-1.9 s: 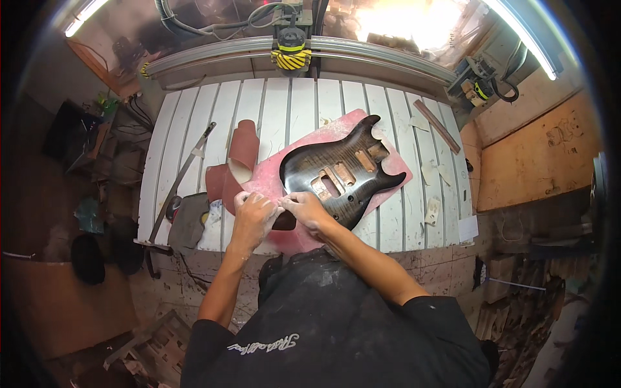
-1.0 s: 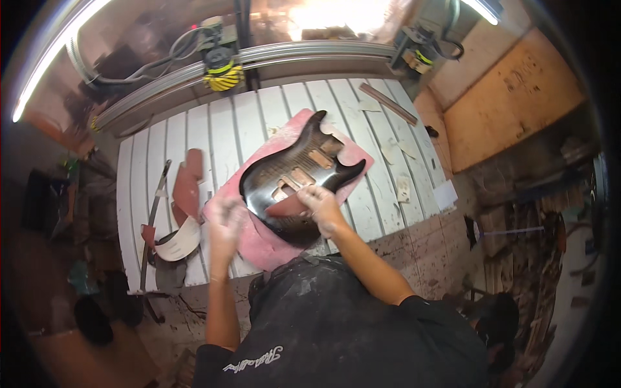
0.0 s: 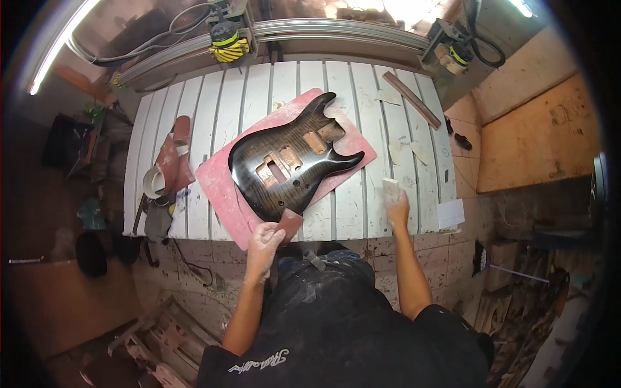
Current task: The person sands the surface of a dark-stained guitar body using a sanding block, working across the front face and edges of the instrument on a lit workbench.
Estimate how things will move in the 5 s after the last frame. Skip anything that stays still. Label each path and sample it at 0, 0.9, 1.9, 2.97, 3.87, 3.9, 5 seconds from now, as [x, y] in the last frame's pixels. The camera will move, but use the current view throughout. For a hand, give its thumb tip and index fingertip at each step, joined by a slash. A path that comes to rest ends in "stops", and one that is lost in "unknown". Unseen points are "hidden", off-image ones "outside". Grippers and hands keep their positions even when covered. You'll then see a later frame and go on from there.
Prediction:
small piece of red sandpaper: [288, 225] [302, 218] [294, 207] [286, 173] [297, 197] [296, 200] [341, 165]
white sanding block: [391, 191] [306, 232] [277, 195] [270, 162] [281, 189] [282, 191] [335, 160]
left hand: [280, 231]/[277, 225] [300, 223]/[294, 209] [290, 216]/[285, 185] [285, 174]/[278, 164] [293, 199]/[292, 187] [292, 205]/[290, 191] [300, 218]/[284, 188]
right hand: [384, 198]/[390, 191] [308, 212]/[300, 222] [304, 194]/[289, 202] [293, 163]/[287, 166] [307, 184]/[295, 184] [305, 188]/[293, 188] [330, 175]/[338, 163]

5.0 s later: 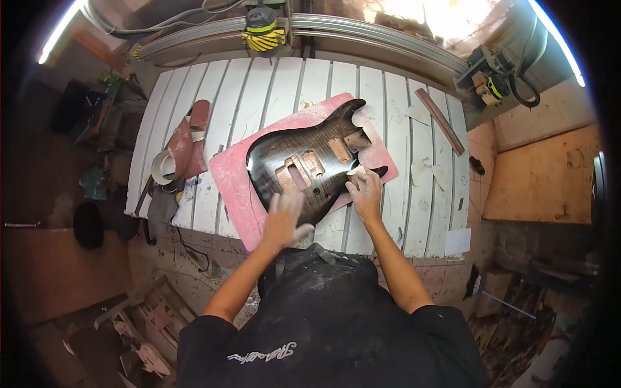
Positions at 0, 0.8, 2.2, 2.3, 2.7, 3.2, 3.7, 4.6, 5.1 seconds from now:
small piece of red sandpaper: [359, 177] [378, 181] [286, 137] [274, 170] [287, 123] [291, 120] [297, 126] [272, 190] [267, 179]
white sanding block: [359, 176] [378, 181] [287, 138] [275, 171] [288, 124] [292, 119] [298, 126] [273, 191] [268, 179]
left hand: [310, 225]/[298, 192] [286, 212]/[260, 191] [279, 213]/[255, 168] [279, 213]/[256, 169] [279, 219]/[255, 169] unknown
right hand: [347, 185]/[357, 174] [370, 184]/[381, 177] [281, 152]/[278, 144] [273, 179]/[270, 171] [279, 137]/[278, 133] [284, 135]/[283, 130] [291, 140]/[292, 134] [274, 195]/[270, 188] [268, 184]/[265, 180]

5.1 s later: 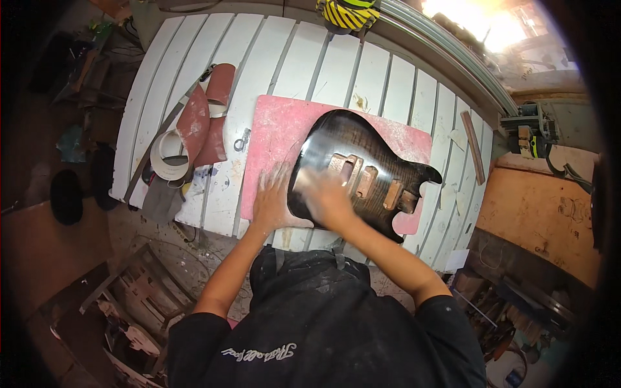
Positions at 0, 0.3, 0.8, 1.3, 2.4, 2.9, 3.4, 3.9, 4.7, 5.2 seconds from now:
small piece of red sandpaper: [307, 182] [344, 121] [325, 131] [312, 145] [318, 148] [315, 179] [311, 191] [311, 193] [359, 125] [339, 132]
white sanding block: [308, 183] [345, 121] [326, 132] [313, 146] [319, 149] [316, 180] [312, 192] [312, 194] [360, 125] [340, 133]
right hand: [307, 189]/[303, 182] [335, 132]/[334, 125] [321, 146]/[318, 137] [309, 160]/[305, 151] [318, 159]/[316, 153] [317, 186]/[312, 177] [315, 199]/[309, 187] [310, 202]/[307, 194] [350, 139]/[348, 131] [337, 148]/[335, 141]

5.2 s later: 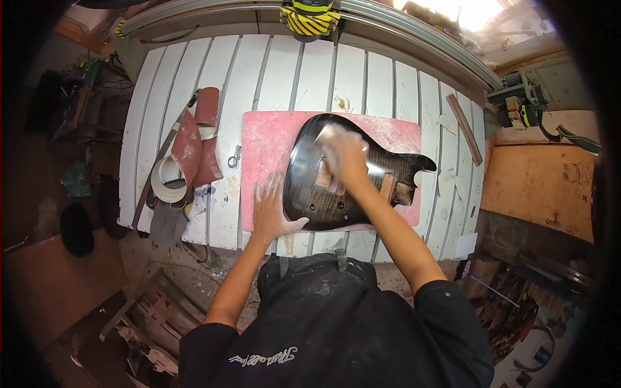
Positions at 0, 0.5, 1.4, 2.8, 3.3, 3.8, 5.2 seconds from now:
pink mat: [330, 171] [330, 171] [330, 171] [342, 181] [344, 190] stops
small piece of red sandpaper: [329, 137] [313, 157] [347, 131] [393, 181] [400, 165] [355, 221] [391, 172]
white sanding block: [330, 138] [314, 158] [348, 131] [393, 180] [400, 165] [356, 221] [392, 173]
left hand: [307, 220]/[283, 173] [307, 221]/[283, 176] [309, 212]/[286, 178] [330, 213]/[320, 186] [340, 166]/[318, 129] [341, 176]/[307, 145] [329, 163]/[304, 147]
right hand: [329, 152]/[326, 146] [312, 168]/[309, 162] [345, 137]/[344, 130] [394, 184]/[399, 175] [396, 175]/[399, 163] [359, 225]/[359, 217] [381, 186]/[383, 179]

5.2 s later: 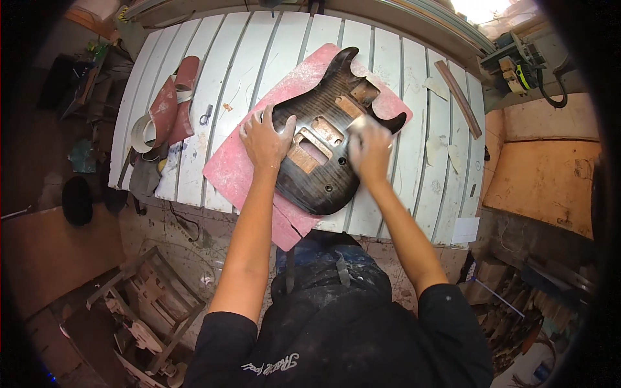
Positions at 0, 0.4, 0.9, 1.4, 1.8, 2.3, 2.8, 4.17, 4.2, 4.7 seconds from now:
small piece of red sandpaper: [360, 127] [365, 125] [358, 135] [340, 150] [306, 191] [315, 189] [325, 186] [382, 191] [382, 189] [398, 176]
white sanding block: [361, 128] [366, 126] [359, 136] [342, 151] [307, 192] [317, 190] [326, 187] [381, 191] [382, 189] [387, 171]
left hand: [292, 119]/[267, 106] [291, 119]/[267, 106] [291, 119]/[268, 106] [290, 119]/[267, 106] [291, 119]/[267, 106] [292, 119]/[268, 107] [293, 120]/[269, 106] [336, 213]/[332, 176] [330, 204]/[323, 169] [292, 123]/[266, 105]
right hand: [349, 143]/[351, 136] [357, 139]/[359, 133] [354, 149]/[355, 140] [338, 163]/[339, 155] [306, 201]/[307, 191] [319, 197]/[318, 188] [329, 197]/[327, 187] [382, 198]/[387, 191] [385, 196]/[389, 191] [395, 179]/[397, 182]

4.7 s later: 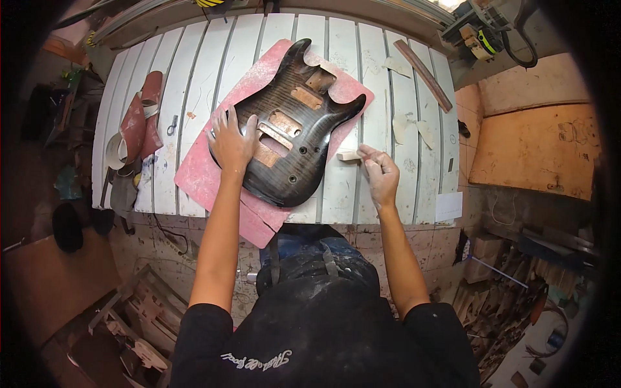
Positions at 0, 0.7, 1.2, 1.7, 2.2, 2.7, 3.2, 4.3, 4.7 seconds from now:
small piece of red sandpaper: [365, 159] [323, 169] [325, 166] [314, 196] [315, 196] [323, 171] [325, 159] [305, 200] [305, 202]
right hand: [362, 162]/[364, 165] [326, 189]/[320, 170] [327, 185]/[318, 173] [322, 205]/[309, 195] [324, 206]/[311, 195] [327, 188]/[316, 174] [326, 182]/[313, 165] [321, 206]/[303, 193] [321, 211]/[296, 198]

